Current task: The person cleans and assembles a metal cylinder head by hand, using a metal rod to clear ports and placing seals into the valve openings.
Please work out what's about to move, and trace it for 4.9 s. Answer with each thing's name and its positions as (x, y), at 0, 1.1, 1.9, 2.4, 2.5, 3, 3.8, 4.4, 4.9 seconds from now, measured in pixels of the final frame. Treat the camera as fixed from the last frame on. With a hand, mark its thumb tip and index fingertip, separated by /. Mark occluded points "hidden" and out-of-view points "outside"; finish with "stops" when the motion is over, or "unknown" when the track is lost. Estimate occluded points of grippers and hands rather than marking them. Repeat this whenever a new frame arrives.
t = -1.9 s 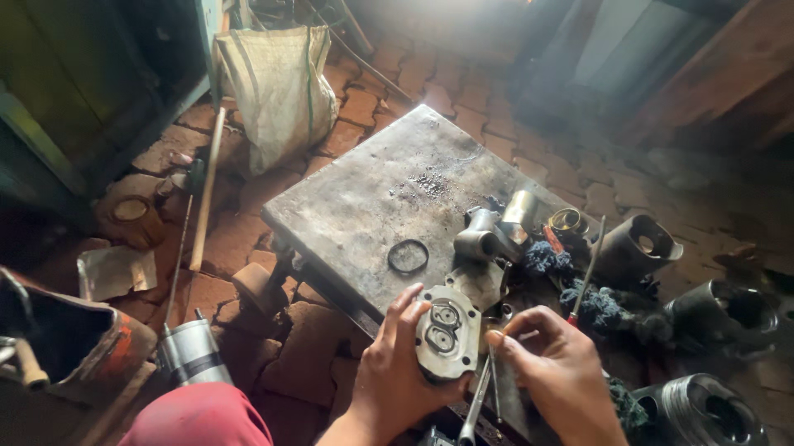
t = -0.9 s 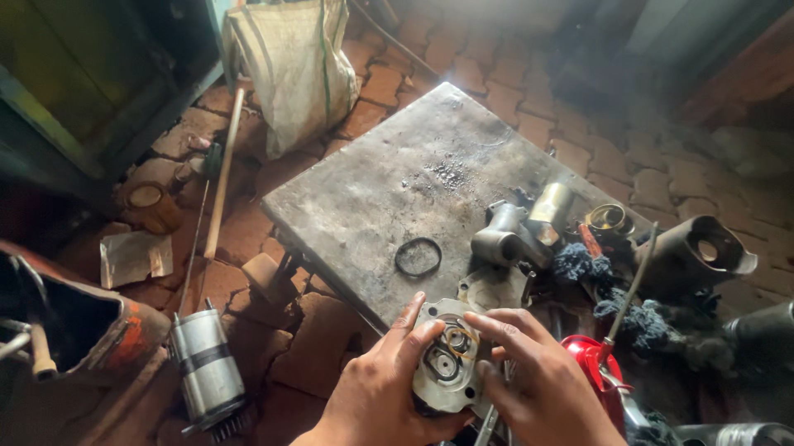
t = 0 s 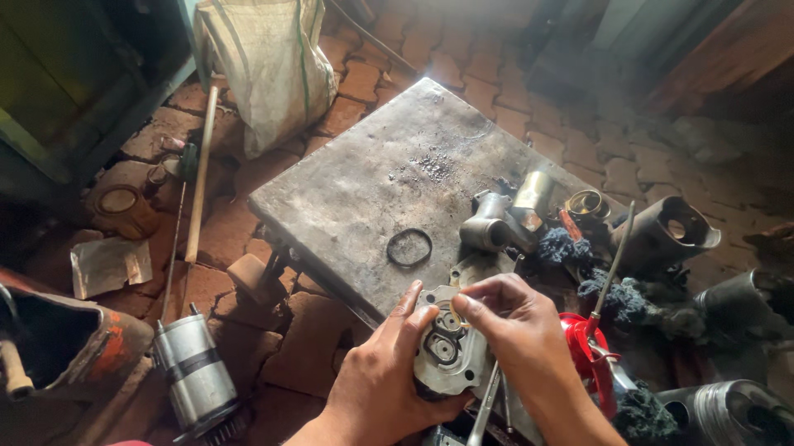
right hand: (461, 302)/(461, 298) (459, 324)/(459, 334) (452, 335)/(453, 308) (454, 338)/(446, 304) (457, 342)/(445, 303) (468, 337)/(453, 304) (460, 334)/(458, 304) (465, 331)/(455, 303) (466, 342)/(459, 302)

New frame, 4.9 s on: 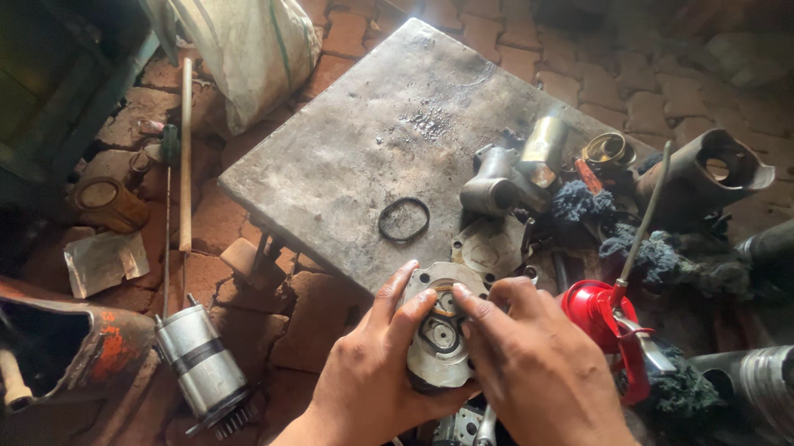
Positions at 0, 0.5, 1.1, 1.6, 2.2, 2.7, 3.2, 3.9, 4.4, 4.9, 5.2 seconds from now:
right hand: (467, 335)/(457, 289) (470, 346)/(448, 289) (467, 325)/(459, 279) (467, 330)/(458, 287) (468, 337)/(464, 293) (465, 339)/(454, 293) (472, 365)/(460, 318) (459, 326)/(467, 311) (450, 312)/(464, 279) (456, 316)/(461, 278) (463, 307)/(463, 277)

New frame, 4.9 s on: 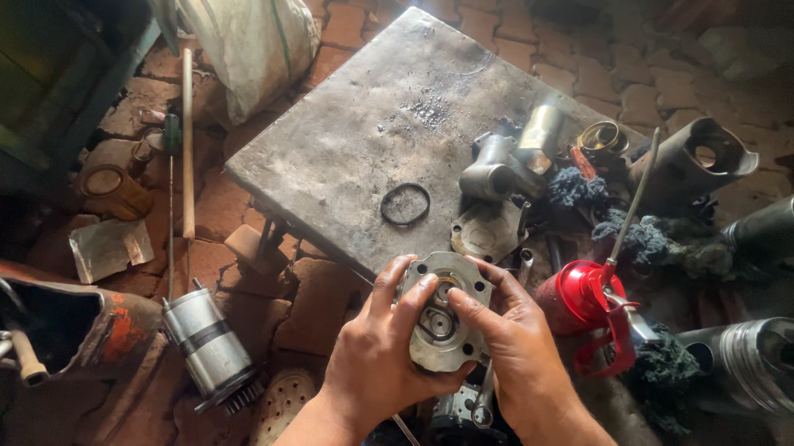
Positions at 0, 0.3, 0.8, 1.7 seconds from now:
right hand: (454, 295)/(459, 261) (460, 288)/(461, 262) (456, 275)/(460, 259) (499, 238)/(510, 234)

